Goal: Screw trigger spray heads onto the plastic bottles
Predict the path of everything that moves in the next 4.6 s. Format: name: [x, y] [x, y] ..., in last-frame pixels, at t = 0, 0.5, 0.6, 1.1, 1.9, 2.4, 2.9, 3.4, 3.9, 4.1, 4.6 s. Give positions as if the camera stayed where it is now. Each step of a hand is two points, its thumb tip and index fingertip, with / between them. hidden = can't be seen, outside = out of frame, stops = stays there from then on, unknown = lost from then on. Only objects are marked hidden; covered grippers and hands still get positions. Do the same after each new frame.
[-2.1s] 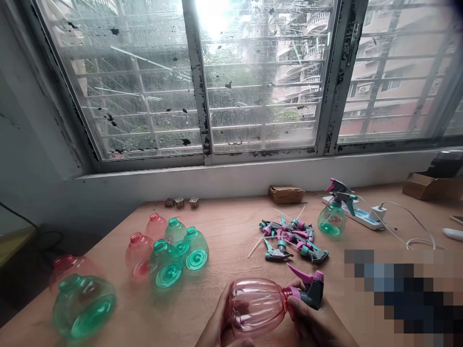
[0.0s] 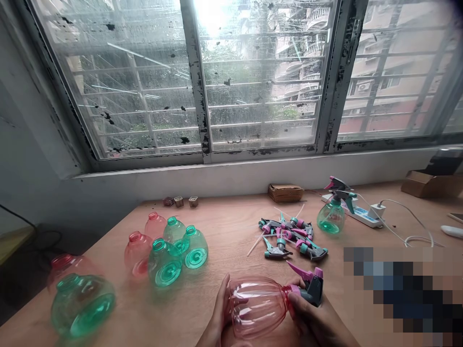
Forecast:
left hand: outside/[228, 276] outside/[227, 276] [238, 343]/[229, 278] [242, 345]/[228, 278] [245, 343]/[231, 276] [246, 344]/[231, 277] [246, 344]/[233, 277] [242, 336]/[226, 276] [247, 346]/[228, 277] stops

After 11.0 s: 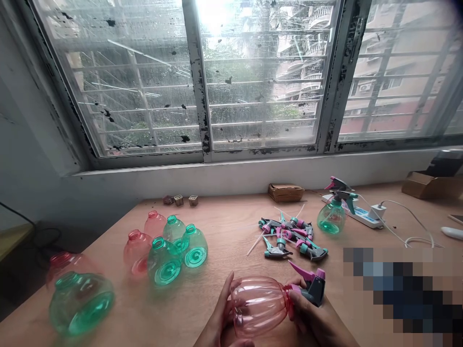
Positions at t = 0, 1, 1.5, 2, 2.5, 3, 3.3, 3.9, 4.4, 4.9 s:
left hand: [246, 346]/[230, 275] outside/[231, 274] [246, 343]/[229, 274] [247, 346]/[229, 275] [247, 346]/[232, 276] [239, 338]/[230, 275] [245, 345]/[230, 276] [246, 344]/[231, 276] [246, 344]/[232, 278] outside/[234, 281]

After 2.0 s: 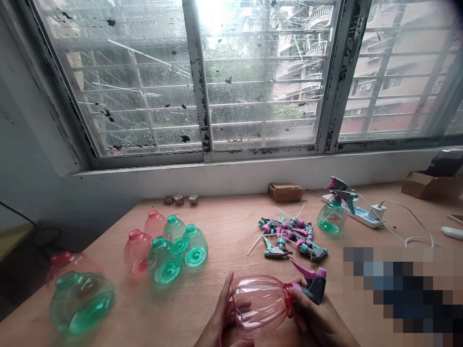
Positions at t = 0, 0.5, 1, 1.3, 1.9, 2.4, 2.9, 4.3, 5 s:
left hand: [247, 345]/[229, 275] [247, 346]/[231, 276] [239, 337]/[230, 274] [245, 345]/[230, 276] [246, 344]/[231, 276] [246, 343]/[232, 278] [244, 346]/[234, 280] outside/[234, 280] [244, 339]/[229, 275]

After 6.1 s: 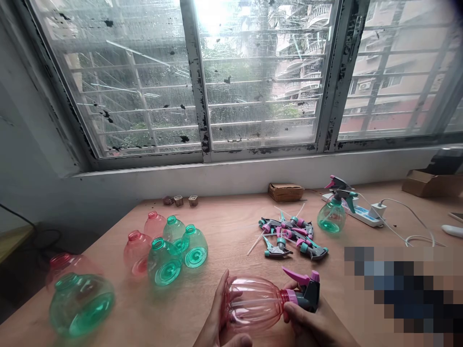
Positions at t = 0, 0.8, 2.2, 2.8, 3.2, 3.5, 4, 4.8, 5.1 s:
left hand: [241, 338]/[227, 276] [243, 332]/[227, 274] [243, 341]/[228, 276] [244, 336]/[227, 275] [240, 335]/[228, 277] [245, 343]/[225, 275] [242, 334]/[225, 275] [242, 327]/[229, 276] [240, 326]/[229, 277]

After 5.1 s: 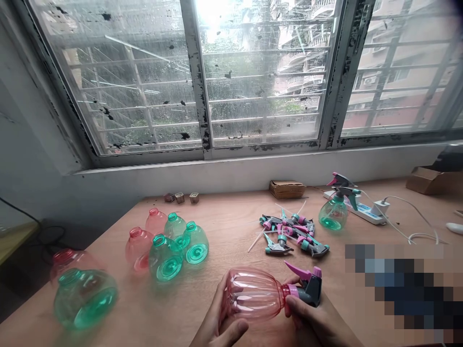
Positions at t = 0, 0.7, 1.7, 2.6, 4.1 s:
pink translucent plastic bottle: [254, 294] [256, 295] [256, 296] [258, 295] [264, 289]
pink and grey trigger spray head: [309, 287] [310, 285] [310, 284] [311, 283] [316, 280]
left hand: [240, 321]/[230, 273] [241, 324]/[233, 272] [241, 323]/[234, 272] [237, 322]/[231, 273] [241, 315]/[243, 284]
right hand: [287, 294]/[286, 288] [288, 292]/[286, 287] [289, 289]/[288, 288] [289, 289]/[289, 292] [294, 282]/[297, 292]

